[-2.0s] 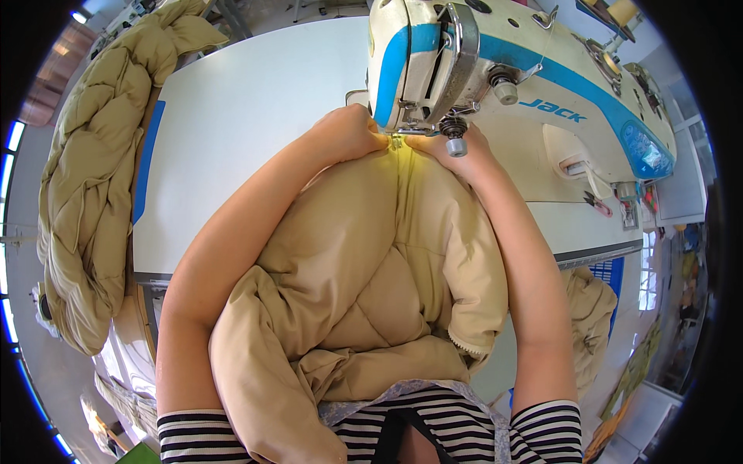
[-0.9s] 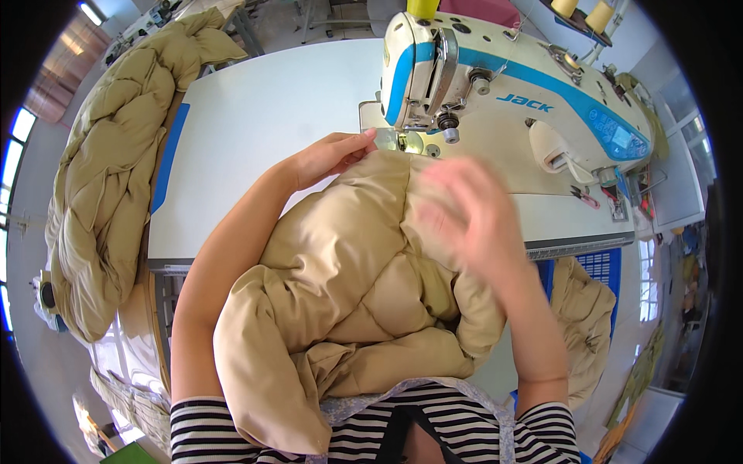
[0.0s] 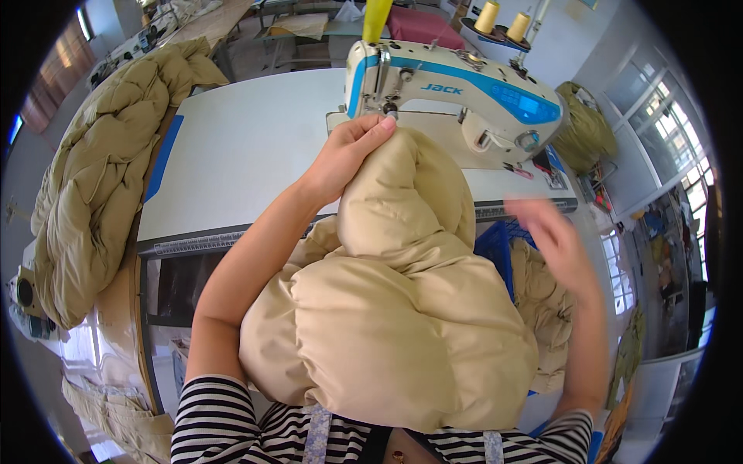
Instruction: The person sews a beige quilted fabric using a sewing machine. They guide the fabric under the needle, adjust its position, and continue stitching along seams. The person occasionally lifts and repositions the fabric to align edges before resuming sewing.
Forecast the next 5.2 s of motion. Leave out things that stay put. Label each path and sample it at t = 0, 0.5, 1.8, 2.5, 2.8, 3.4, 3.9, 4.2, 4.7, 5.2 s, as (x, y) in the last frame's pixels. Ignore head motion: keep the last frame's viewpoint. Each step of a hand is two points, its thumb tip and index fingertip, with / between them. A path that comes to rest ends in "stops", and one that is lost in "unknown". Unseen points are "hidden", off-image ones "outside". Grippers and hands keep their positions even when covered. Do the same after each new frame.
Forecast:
beige quilted jacket: (389, 302) (378, 334) (310, 254) (325, 271) (333, 260) (343, 249) (339, 248) (338, 246) (331, 256) (323, 254)
left hand: (387, 120)/(398, 140) (344, 198)/(355, 218) (332, 339)/(333, 326) (301, 176)/(302, 173) (289, 176)/(291, 168) (387, 174)/(379, 161) (375, 173)/(369, 161) (375, 171)/(369, 161) (356, 165)/(349, 165) (349, 156)/(341, 159)
right hand: (518, 228)/(504, 210) (497, 200)/(488, 200) (407, 301)/(396, 286) (428, 155)/(405, 159) (420, 185)/(424, 195) (430, 166)/(439, 159) (400, 171)/(411, 161) (398, 168)/(406, 159) (384, 160)/(395, 159) (369, 159)/(380, 159)

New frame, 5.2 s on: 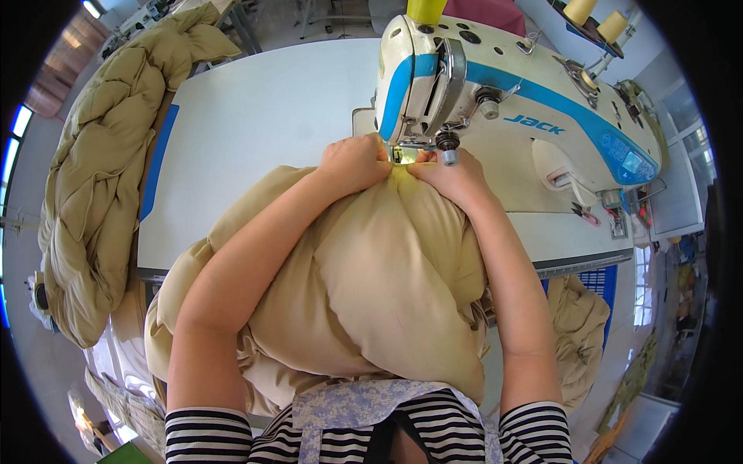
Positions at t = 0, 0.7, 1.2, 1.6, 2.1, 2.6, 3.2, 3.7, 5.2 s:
beige quilted jacket: (342, 290) (341, 286) (342, 284) (343, 282) (345, 282) (344, 280) (337, 284) (322, 314) (370, 346)
left hand: (385, 167)/(375, 166) (386, 160)/(378, 149) (386, 159)/(378, 148) (387, 159)/(380, 150) (385, 155)/(376, 153) (386, 156)/(379, 154) (378, 147)/(355, 157) (344, 186)/(332, 196) (406, 250)/(404, 227)
right hand: (410, 172)/(425, 170) (416, 161)/(426, 150) (413, 160)/(426, 153) (410, 158)/(426, 156) (410, 156)/(427, 151) (409, 156)/(425, 150) (412, 165)/(424, 160) (366, 365)/(382, 343) (453, 266)/(460, 252)

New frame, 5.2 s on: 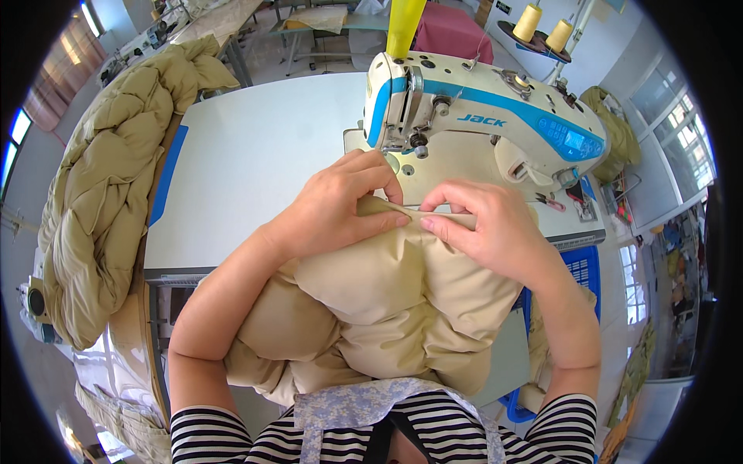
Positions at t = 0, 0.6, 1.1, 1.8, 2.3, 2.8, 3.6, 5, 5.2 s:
beige quilted jacket: (371, 302) (373, 307) (379, 321) (369, 315) (364, 293) (365, 282) (365, 274) stops
left hand: (394, 218)/(391, 199) (403, 261)/(398, 254) (397, 253)/(369, 249) (384, 261)/(383, 246) (378, 190)/(370, 194) (368, 174)/(362, 174) (368, 172)/(366, 162) (364, 165)/(366, 156) (369, 168)/(366, 155)
right hand: (431, 223)/(435, 214) (432, 295)/(425, 297) (438, 335)/(431, 322) (430, 266)/(435, 259) (395, 198)/(402, 198) (393, 184)/(404, 186) (399, 177)/(406, 181) (399, 170)/(410, 171) (395, 173)/(408, 174)

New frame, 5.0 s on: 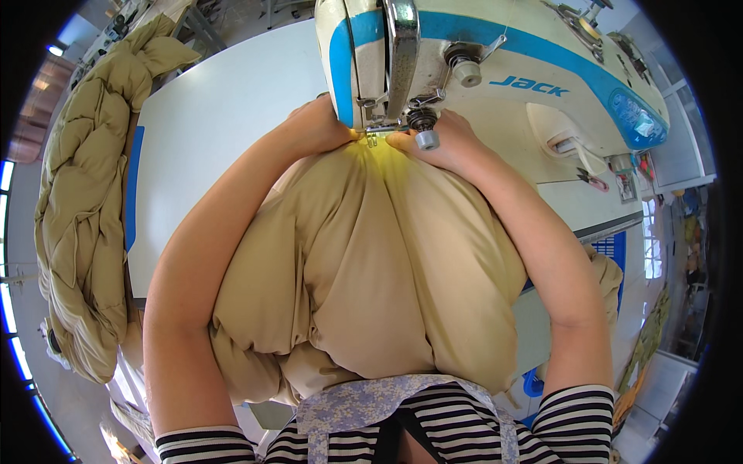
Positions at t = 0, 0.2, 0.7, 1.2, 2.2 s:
beige quilted jacket: (366, 273) (367, 273) (353, 349) outside (370, 358)
left hand: (354, 132)/(356, 118) (360, 137)/(356, 117) (331, 194)/(354, 192) outside (349, 344)/(342, 328)
right hand: (400, 137)/(416, 134) (395, 142)/(413, 139) (395, 251)/(426, 224) outside (465, 382)/(459, 378)

